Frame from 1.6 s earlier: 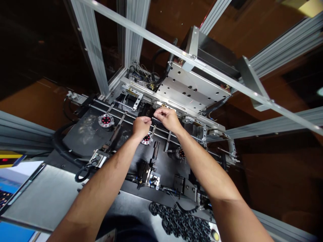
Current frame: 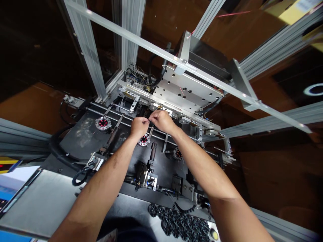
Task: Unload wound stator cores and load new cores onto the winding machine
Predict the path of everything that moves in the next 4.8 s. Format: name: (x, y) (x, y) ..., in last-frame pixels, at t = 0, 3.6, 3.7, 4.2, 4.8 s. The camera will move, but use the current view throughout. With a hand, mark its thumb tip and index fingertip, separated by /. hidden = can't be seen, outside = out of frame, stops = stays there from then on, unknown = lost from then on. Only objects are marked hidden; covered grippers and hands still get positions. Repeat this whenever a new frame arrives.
green-handled wire cutters: hidden (202, 237) (192, 197) (177, 176) (161, 166)
left hand: (148, 122)/(151, 123) (79, 232)/(80, 218) (107, 226)/(106, 207) (144, 143)/(139, 144) (32, 193)/(52, 176)
right hand: (150, 119)/(149, 123) outside/(185, 214) (194, 207)/(180, 185) (172, 178)/(168, 171) (159, 163)/(160, 167)

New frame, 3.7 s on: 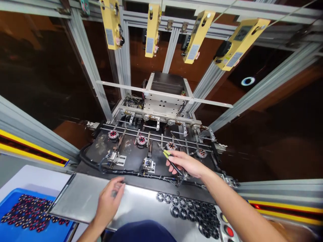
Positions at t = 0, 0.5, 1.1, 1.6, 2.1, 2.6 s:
green-handled wire cutters: (169, 158) (166, 156) (154, 151) (154, 151) (196, 154) (169, 161)
left hand: (123, 184)/(121, 178) (137, 134)/(136, 138) (92, 151)/(95, 152) (91, 158)/(93, 159) (113, 184)/(110, 184) (117, 183)/(116, 187)
right hand: (168, 159)/(164, 156) (161, 156)/(160, 155) (152, 149)/(153, 152) (154, 151)/(155, 153) (199, 151)/(191, 153) (170, 158)/(166, 160)

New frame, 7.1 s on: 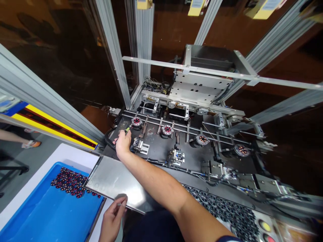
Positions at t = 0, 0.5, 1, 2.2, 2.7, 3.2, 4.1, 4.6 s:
left hand: (127, 202)/(127, 199) (129, 184)/(128, 177) (168, 135)/(170, 130) unknown

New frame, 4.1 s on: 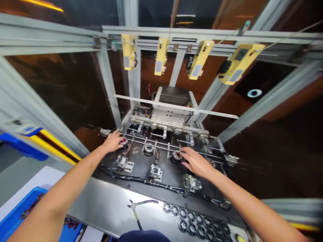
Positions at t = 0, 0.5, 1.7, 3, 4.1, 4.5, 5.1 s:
red-wound stator core: (123, 141) (123, 141) (94, 178) hidden (105, 198) (102, 199) (98, 201)
copper-wound stator core: (178, 155) (177, 154) (157, 181) hidden (108, 196) (108, 200) (106, 200)
copper-wound stator core: (211, 163) (211, 163) (211, 163) (212, 162) (213, 162) (215, 162) (108, 211)
left hand: (121, 146)/(123, 142) (122, 144)/(124, 141) (95, 181)/(99, 181) unknown
right hand: (183, 162)/(178, 156) (181, 160)/(178, 156) (162, 187)/(156, 185) (217, 168)/(210, 162) (214, 168)/(210, 165) (214, 166)/(212, 167) (113, 219)/(110, 217)

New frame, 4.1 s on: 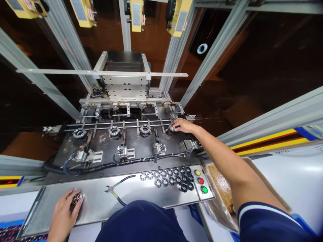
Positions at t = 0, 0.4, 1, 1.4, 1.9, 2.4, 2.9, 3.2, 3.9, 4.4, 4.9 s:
red-wound stator core: (74, 200) (71, 203) (65, 207) stops
copper-wound stator core: (79, 196) (79, 200) (76, 202) stops
copper-wound stator core: (175, 126) (175, 126) (81, 211) stops
black unwound stator core: (143, 177) (143, 177) (143, 177) (143, 177) (144, 182) (98, 226) (87, 232) (90, 226) outside (75, 135) (79, 135)
left hand: (80, 201)/(79, 194) (79, 202)/(80, 196) outside/(43, 234) (60, 239)/(52, 228) (74, 230)/(71, 218) outside/(92, 206) outside/(77, 227) outside/(83, 218) outside/(83, 234) (56, 213)/(39, 212) (62, 209)/(43, 208)
right hand: (176, 131)/(172, 129) (174, 129)/(173, 130) (87, 215)/(84, 215) (148, 183)/(141, 178) (145, 191)/(141, 185) outside outside outside outside (70, 136)/(75, 139) (77, 136)/(80, 139)

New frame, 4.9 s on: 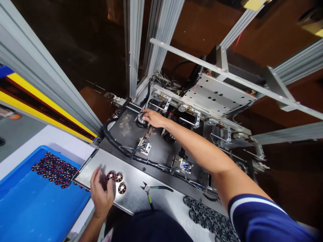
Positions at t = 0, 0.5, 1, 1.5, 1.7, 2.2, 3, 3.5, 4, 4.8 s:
black unwound stator core: hidden hidden hidden hidden (199, 211) (209, 215) outside outside outside (180, 133)
left hand: (111, 179)/(100, 169) (112, 178)/(102, 169) (108, 177)/(97, 166) (142, 127)/(146, 119) (141, 128)/(146, 120) (174, 199)/(173, 173) outside/(192, 225) outside outside (140, 204)/(136, 188)
right hand: (143, 118)/(143, 122) (141, 119)/(143, 122) (146, 117)/(146, 117) (233, 240)/(227, 225) outside (199, 217)/(197, 209) outside outside outside (178, 133)/(176, 136)

